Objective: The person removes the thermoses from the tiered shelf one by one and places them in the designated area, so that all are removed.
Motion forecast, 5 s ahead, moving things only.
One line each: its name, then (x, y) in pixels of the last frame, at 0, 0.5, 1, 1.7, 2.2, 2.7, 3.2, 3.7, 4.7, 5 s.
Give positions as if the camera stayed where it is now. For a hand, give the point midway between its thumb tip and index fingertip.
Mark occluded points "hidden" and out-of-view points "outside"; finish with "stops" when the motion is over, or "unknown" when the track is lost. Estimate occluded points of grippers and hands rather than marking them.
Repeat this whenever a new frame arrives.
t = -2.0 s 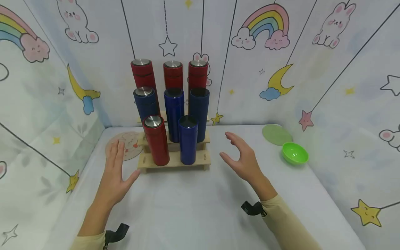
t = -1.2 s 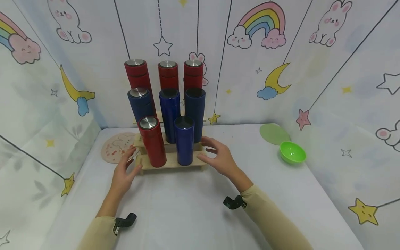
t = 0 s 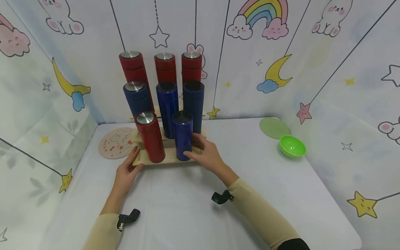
glossy blue thermos: (183, 137) (183, 137) (186, 138) (207, 132) (220, 124) (225, 116) (223, 114) (220, 114) (217, 116) (217, 116)
right hand: (187, 144) (186, 142) (189, 144) (209, 138) (221, 131) (226, 122) (225, 119) (222, 119) stops

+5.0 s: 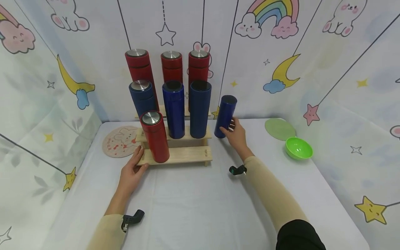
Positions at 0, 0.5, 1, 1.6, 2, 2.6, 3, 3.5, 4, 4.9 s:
matte navy thermos: (199, 110) (199, 110) (199, 110) (199, 110) (199, 110) (199, 110) (199, 110) (199, 110) (205, 109) (225, 110)
right hand: (226, 121) (234, 121) (232, 121) (216, 120) (209, 119) (204, 116) (202, 116) (202, 116) (207, 116) (226, 117)

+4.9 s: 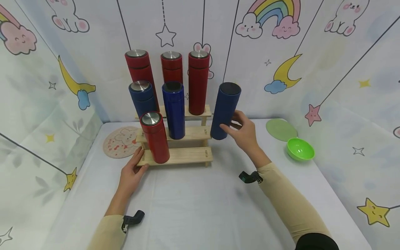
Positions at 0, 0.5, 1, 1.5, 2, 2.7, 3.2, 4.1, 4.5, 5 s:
matte navy thermos: (225, 111) (230, 111) (236, 112) (243, 110) (248, 109) (247, 110) (245, 114) stops
right hand: (226, 118) (231, 117) (237, 118) (244, 116) (249, 114) (248, 114) (247, 118) (247, 121) stops

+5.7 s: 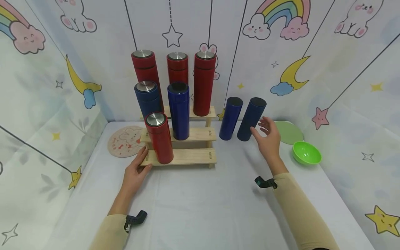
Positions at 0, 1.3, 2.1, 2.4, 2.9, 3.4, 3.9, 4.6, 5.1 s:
right hand: (259, 122) (223, 129) (194, 138) (187, 140) (175, 140) (168, 139) (163, 140) stops

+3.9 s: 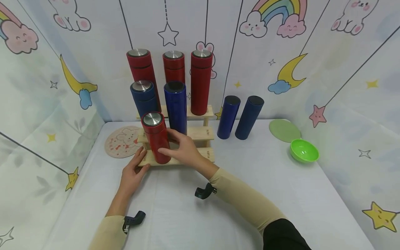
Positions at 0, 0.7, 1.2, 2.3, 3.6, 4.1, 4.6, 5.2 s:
red thermos with silver lid: (157, 138) (158, 139) (159, 139) (167, 139) (182, 138) (187, 138) (188, 137) (192, 137)
right hand: (160, 140) (161, 140) (162, 140) (170, 140) (184, 139) (188, 139) (190, 138) (194, 137)

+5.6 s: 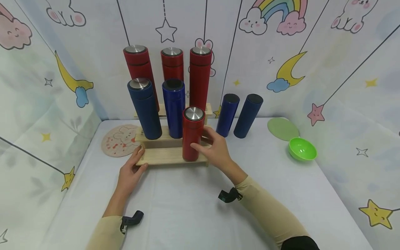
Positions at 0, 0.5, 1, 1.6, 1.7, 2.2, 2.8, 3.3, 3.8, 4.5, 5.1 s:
red thermos with silver lid: (193, 135) (198, 133) (205, 132) (211, 130) (212, 130) (223, 128) (233, 127) (238, 127) (248, 126) (256, 125) (262, 122)
right hand: (195, 136) (200, 133) (207, 132) (214, 131) (215, 131) (226, 129) (236, 127) (242, 128) (250, 126) (259, 126) (265, 122)

